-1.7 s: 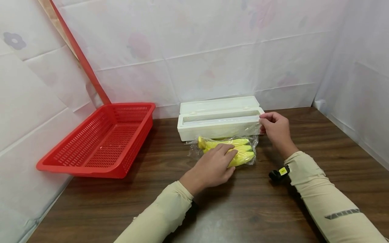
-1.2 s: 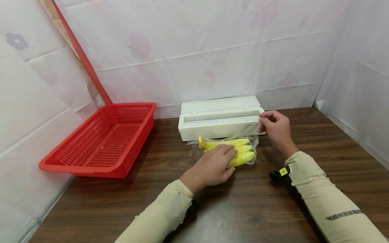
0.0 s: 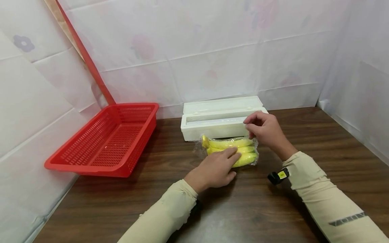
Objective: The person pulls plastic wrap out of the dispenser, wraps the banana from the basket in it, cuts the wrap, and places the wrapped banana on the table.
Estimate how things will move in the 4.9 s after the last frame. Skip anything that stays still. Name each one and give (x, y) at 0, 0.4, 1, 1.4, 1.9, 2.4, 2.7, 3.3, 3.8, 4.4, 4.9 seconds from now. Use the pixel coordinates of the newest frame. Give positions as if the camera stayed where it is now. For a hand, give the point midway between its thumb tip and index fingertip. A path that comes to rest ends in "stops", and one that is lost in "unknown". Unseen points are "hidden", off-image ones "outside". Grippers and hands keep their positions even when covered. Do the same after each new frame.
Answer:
right hand: (241, 125) (234, 141) (234, 154) (236, 151) (235, 142) (229, 145) (228, 146) (232, 140) (230, 140) (229, 143) (226, 148)

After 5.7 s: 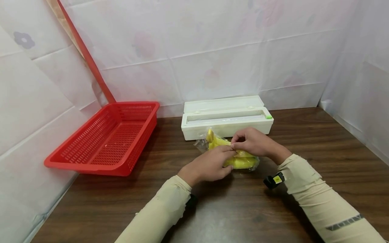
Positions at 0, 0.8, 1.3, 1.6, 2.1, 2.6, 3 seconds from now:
left hand: (230, 160) (226, 164) (224, 165) (224, 163) (223, 155) (205, 132) (200, 124)
right hand: (227, 147) (228, 146) (226, 152) (226, 155) (226, 161) stops

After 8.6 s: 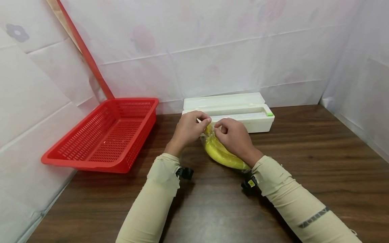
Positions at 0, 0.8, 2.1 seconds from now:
left hand: (205, 120) (208, 122) (200, 135)

